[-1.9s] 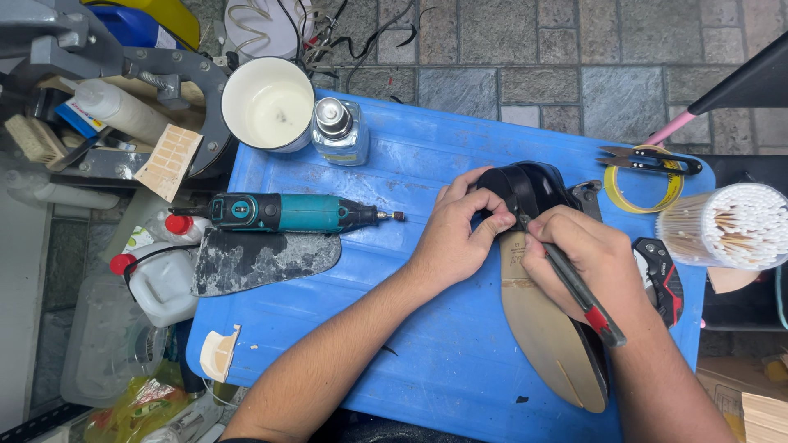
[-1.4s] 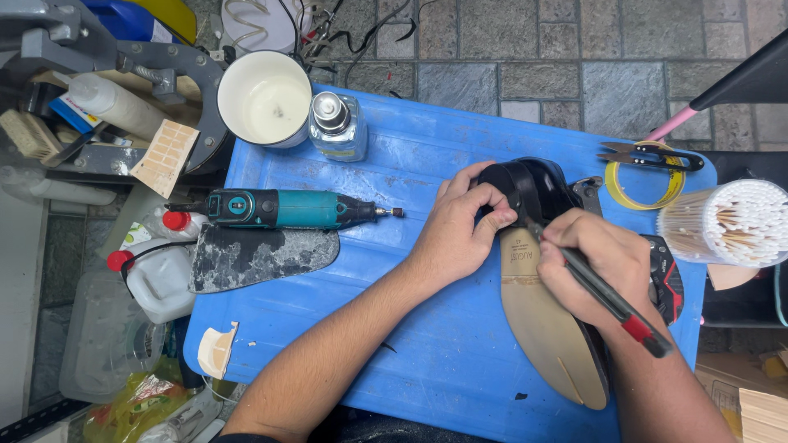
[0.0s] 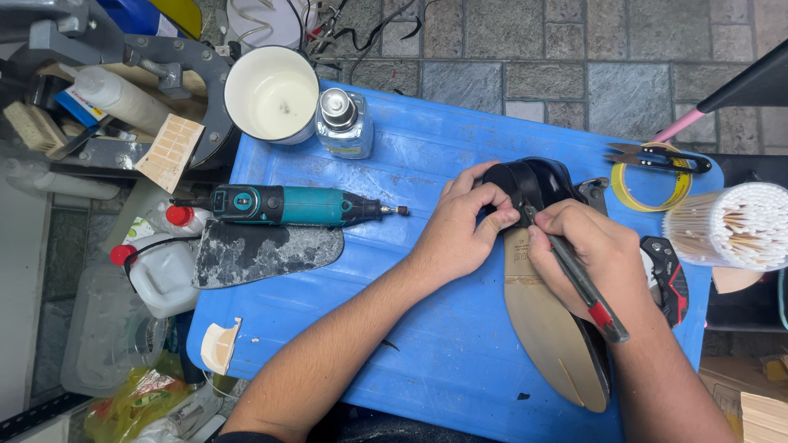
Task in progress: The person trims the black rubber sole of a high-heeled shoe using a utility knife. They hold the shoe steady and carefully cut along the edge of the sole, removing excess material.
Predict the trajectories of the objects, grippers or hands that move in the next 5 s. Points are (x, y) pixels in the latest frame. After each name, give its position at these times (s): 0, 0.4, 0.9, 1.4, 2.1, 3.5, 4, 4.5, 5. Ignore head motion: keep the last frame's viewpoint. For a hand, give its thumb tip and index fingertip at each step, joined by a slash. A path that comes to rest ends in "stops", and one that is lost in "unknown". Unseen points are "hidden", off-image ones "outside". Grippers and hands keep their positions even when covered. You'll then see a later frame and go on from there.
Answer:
black shoe with tan sole: (553, 284) (552, 285) (552, 284) (538, 277) stops
gray and red utility knife: (577, 277) (583, 289) (644, 288) (613, 254) (597, 259) (577, 279) (587, 265) (570, 274) (621, 273)
left hand: (512, 216)/(503, 212) (509, 216)/(502, 212) (521, 219)/(505, 212) (542, 190)/(490, 211) (527, 195)/(492, 204) (520, 207)/(508, 210) stops
right hand: (533, 234)/(547, 229) (532, 248)/(548, 250) (595, 242)/(590, 236) (586, 207)/(590, 198) (555, 215)/(565, 205) (531, 234)/(544, 229) (541, 216)/(556, 215) (528, 226)/(540, 223) (562, 225)/(574, 227)

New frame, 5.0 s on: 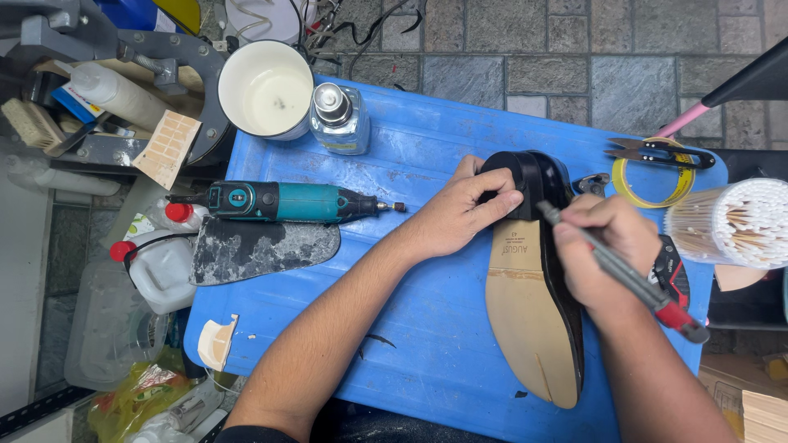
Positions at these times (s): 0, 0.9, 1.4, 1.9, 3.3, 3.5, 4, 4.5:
black shoe with tan sole: (533, 278) (513, 299) (514, 302) (511, 304) (510, 306) (514, 311) (525, 306) (569, 289)
gray and red utility knife: (622, 272) (678, 213) (647, 172) (631, 161) (647, 179) (648, 180) (716, 224) (648, 262)
left hand: (520, 202)/(504, 208) (527, 218)/(530, 186) (530, 217)/(531, 212) (531, 219)/(531, 218) (542, 234)/(542, 170) (542, 246)/(552, 175) (535, 227)/(520, 173) (526, 215)/(518, 216)
right hand: (561, 223)/(574, 224) (631, 188)/(629, 196) (600, 186)/(636, 158) (565, 191)/(604, 165) (591, 197)/(612, 183) (605, 199)/(614, 179) (678, 200)/(713, 205) (590, 223)/(604, 202)

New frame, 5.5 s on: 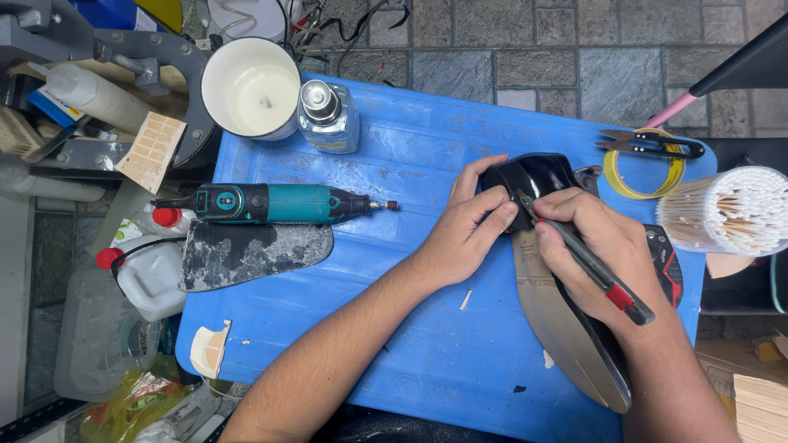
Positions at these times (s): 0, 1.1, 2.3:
gray and red utility knife: (590, 262) (588, 269) (631, 300)
right hand: (542, 230)/(548, 215) (539, 233)/(551, 220) (579, 264)/(583, 243)

